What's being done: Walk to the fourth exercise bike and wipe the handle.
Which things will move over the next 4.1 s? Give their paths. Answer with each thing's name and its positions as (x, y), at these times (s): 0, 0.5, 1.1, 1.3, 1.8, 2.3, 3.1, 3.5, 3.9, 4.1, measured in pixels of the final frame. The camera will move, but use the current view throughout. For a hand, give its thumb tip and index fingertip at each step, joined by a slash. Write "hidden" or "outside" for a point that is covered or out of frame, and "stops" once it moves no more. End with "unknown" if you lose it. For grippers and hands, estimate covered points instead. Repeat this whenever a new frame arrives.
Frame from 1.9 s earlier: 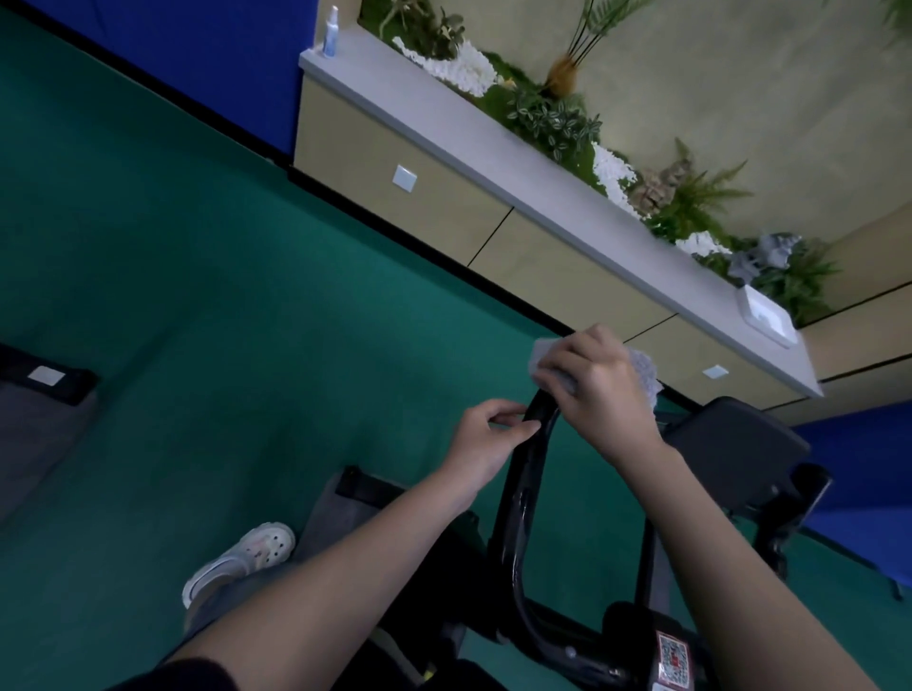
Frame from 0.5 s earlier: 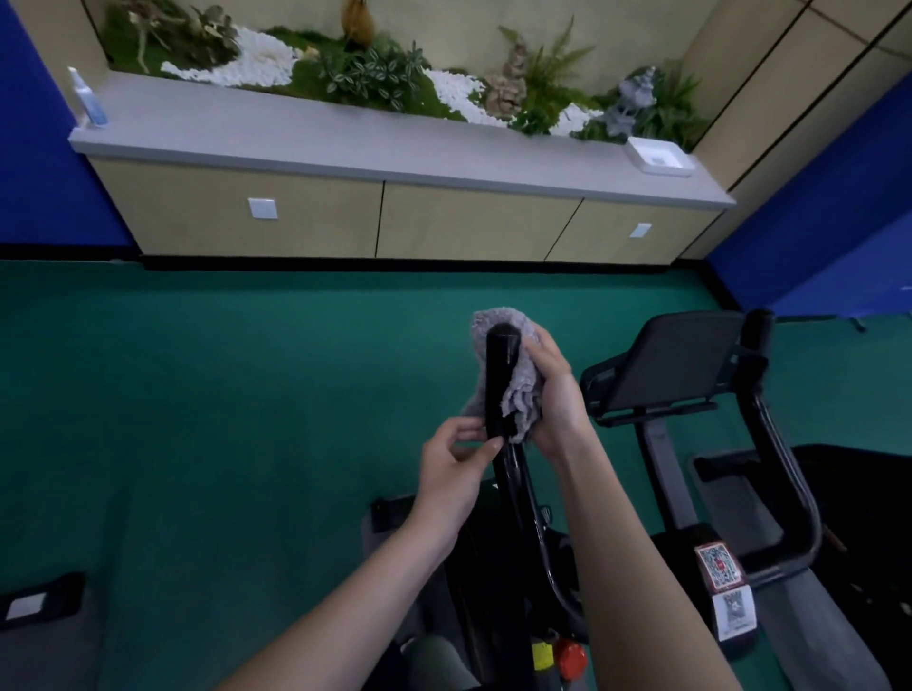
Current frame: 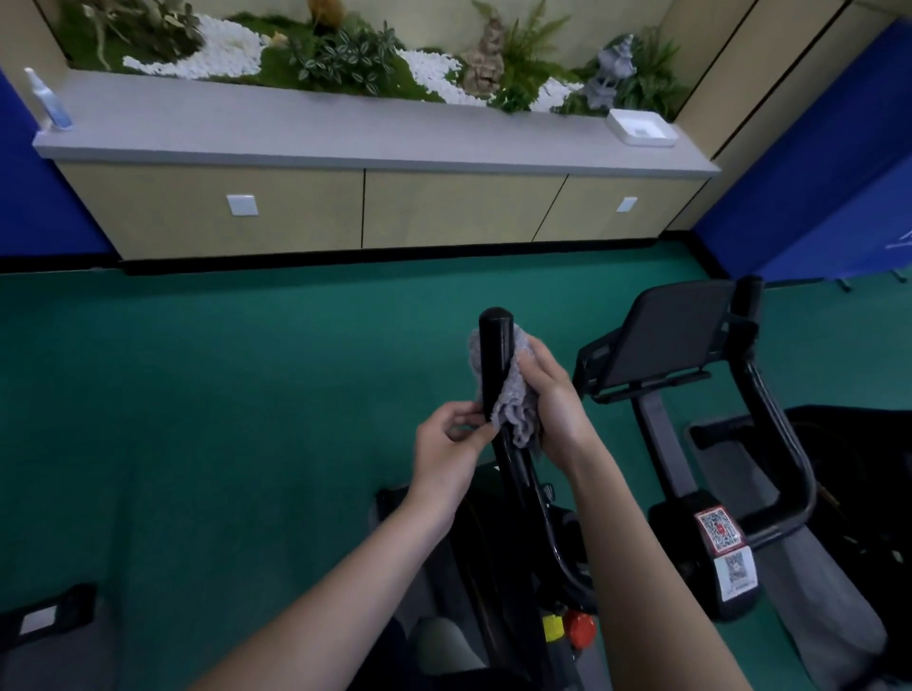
grey cleaning cloth: (516, 388) (529, 464) (522, 445) (518, 430) (524, 454) (534, 484) (534, 539) (429, 506) (446, 470) (463, 501)
left hand: (495, 425)/(489, 408) (500, 389)/(492, 374) (499, 389)/(491, 377) (498, 387)/(489, 376) (493, 421)/(493, 397) (539, 418)/(506, 402) (534, 408)/(510, 395) stops
right hand: (515, 351)/(498, 334) (526, 434)/(512, 422) (513, 463)/(517, 427) (505, 466)/(505, 421) (520, 436)/(520, 410) (533, 446)/(526, 465) (522, 530)/(556, 532) (454, 501)/(449, 500) (477, 443)/(467, 455) (494, 496)/(484, 497)

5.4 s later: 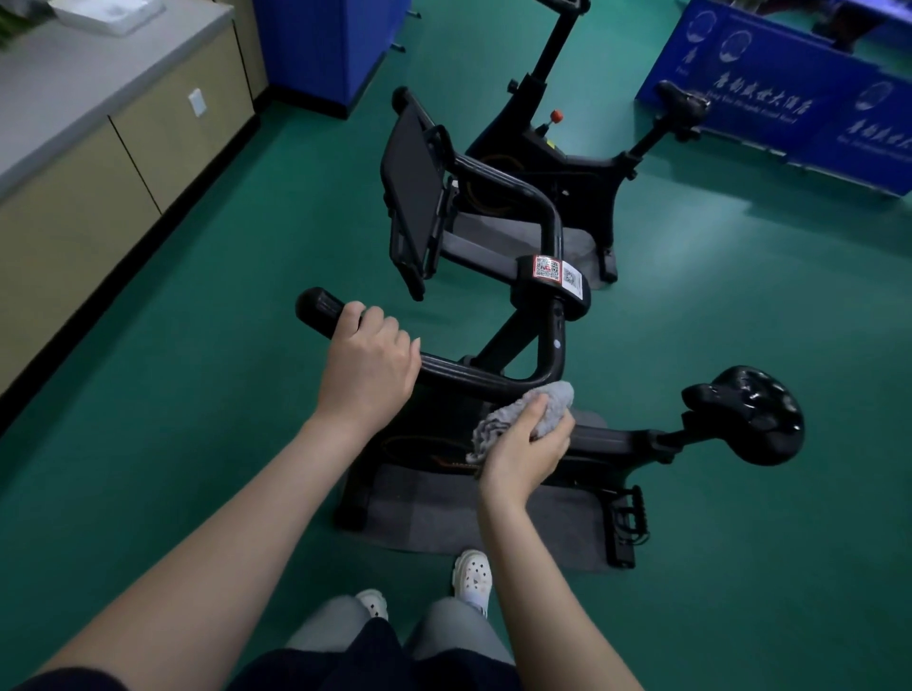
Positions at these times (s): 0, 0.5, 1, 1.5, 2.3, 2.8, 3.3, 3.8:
grey cleaning cloth: (519, 417) (548, 383) (526, 371) (527, 365) (531, 350) (558, 346) (559, 342) (570, 345)
left hand: (412, 330)/(383, 347) (411, 328)/(383, 346) (410, 329)/(384, 349) (495, 350)/(467, 369) (475, 346)/(466, 380) stops
right hand: (545, 397)/(548, 399) (539, 380)/(545, 374) (519, 367)/(526, 374) (529, 363)/(507, 359) (534, 352)/(531, 356) (561, 359)/(557, 341) (557, 358)/(555, 333) (570, 340)/(564, 325)

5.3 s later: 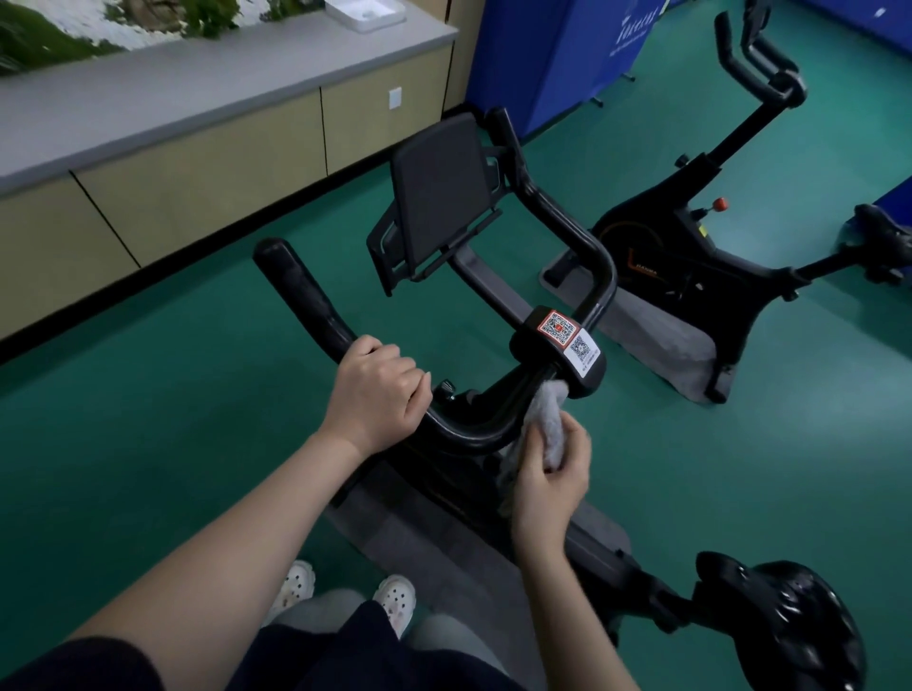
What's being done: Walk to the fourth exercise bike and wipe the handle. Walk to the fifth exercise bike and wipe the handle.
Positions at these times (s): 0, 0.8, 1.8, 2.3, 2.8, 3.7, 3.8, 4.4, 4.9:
grey cleaning cloth: (543, 425) (509, 374) (508, 391) (427, 369) (241, 543) hidden hidden hidden hidden
left hand: (421, 360)/(399, 395) (423, 361)/(402, 393) (440, 375)/(427, 384) (337, 411)/(334, 399) outside/(125, 675) unknown
right hand: (535, 424)/(541, 412) (515, 367)/(499, 362) (504, 388)/(500, 381) (424, 361)/(416, 355) (223, 552)/(209, 536) unknown

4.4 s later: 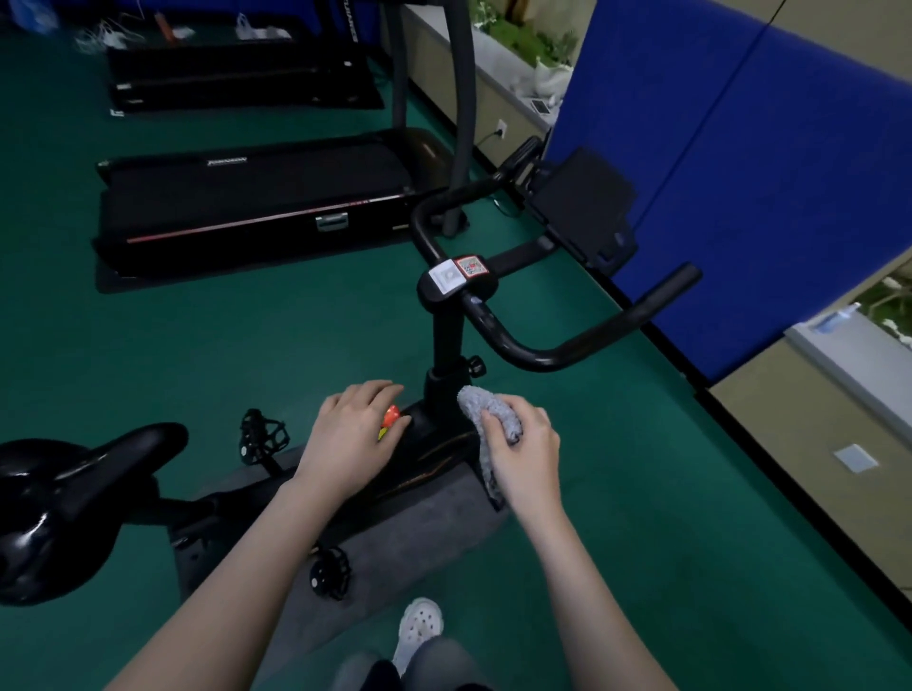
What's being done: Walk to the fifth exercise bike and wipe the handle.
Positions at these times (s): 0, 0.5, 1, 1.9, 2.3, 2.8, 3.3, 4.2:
grey cleaning cloth: (489, 422) (534, 353) (505, 309) (488, 310) (503, 320) (498, 318) (496, 315) (440, 340)
left hand: (406, 415)/(398, 385) (449, 345)/(444, 313) (460, 296)/(465, 264) (450, 299)/(464, 269) (450, 300)/(464, 268) (449, 301)/(463, 271) (449, 300)/(463, 270) (447, 295)/(464, 263)
right hand: (490, 412)/(489, 399) (534, 351)/(534, 338) (500, 306)/(500, 297) (491, 329)/(482, 305) (493, 303)/(489, 301) (498, 308)/(496, 304) (490, 303)/(482, 299) (451, 316)/(451, 321)

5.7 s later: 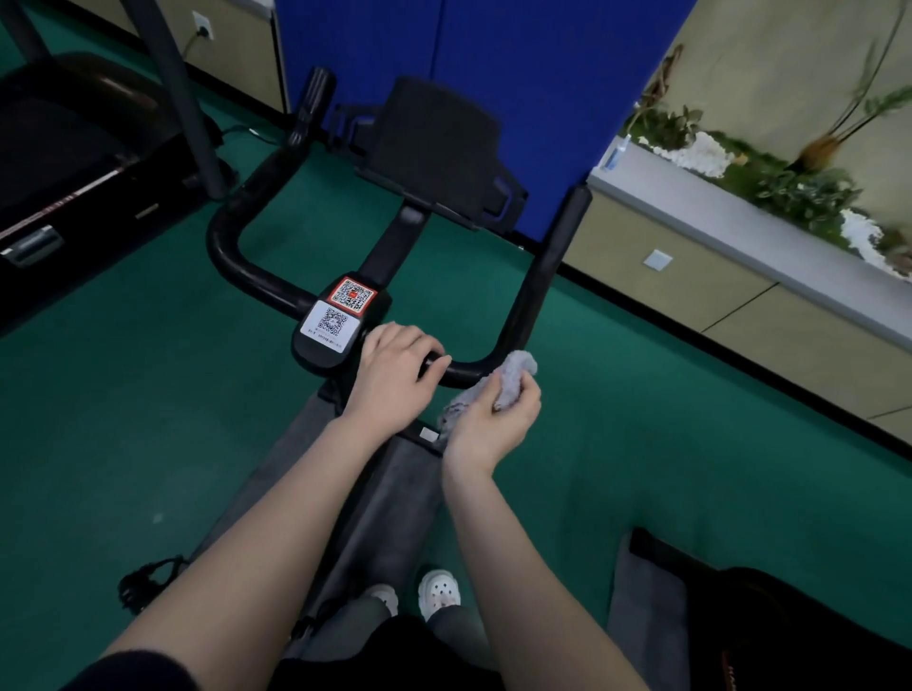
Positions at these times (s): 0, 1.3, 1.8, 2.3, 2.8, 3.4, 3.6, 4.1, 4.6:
grey cleaning cloth: (496, 386) (511, 345) (526, 315) (529, 298) (516, 311) (544, 268) (533, 286) (530, 358) (505, 388)
left hand: (447, 354)/(438, 358) (447, 354)/(438, 360) (482, 349)/(460, 373) (479, 344)/(461, 370) stops
right hand: (499, 378)/(511, 373) (510, 347)/(510, 335) (522, 316)/(522, 305) (519, 302)/(517, 291) (481, 333)/(474, 333) (501, 292)/(506, 290) (497, 303)/(495, 303) (529, 342)/(538, 318) (508, 377)/(510, 343)

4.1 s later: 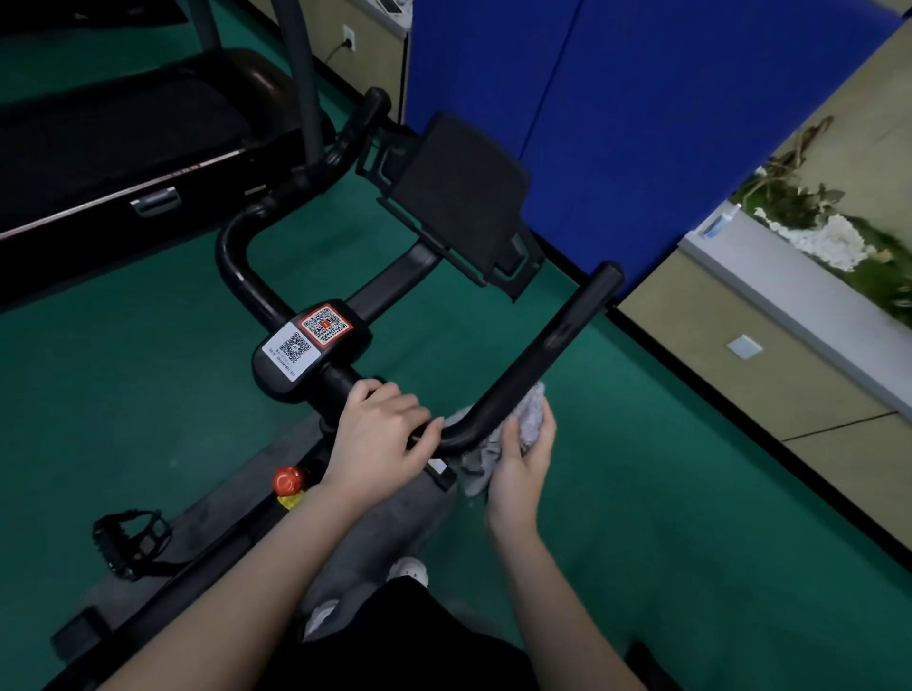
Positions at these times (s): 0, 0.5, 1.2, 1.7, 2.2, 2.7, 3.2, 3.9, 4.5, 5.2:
grey cleaning cloth: (504, 437) (466, 462) (526, 411) (565, 365) (592, 329) (580, 313) (580, 304) (592, 264) (602, 327) (520, 424)
left hand: (435, 410)/(413, 437) (434, 409)/(412, 435) (494, 390)/(488, 372) (516, 390)/(507, 359) stops
right hand: (506, 420)/(527, 394) (474, 451)/(488, 414) (542, 383)/(539, 376) (565, 348)/(571, 345) (587, 318)/(594, 311) (572, 336)/(561, 317) (522, 326)/(529, 328) (576, 266)/(570, 273) (620, 291)/(613, 274) (527, 390)/(526, 375)

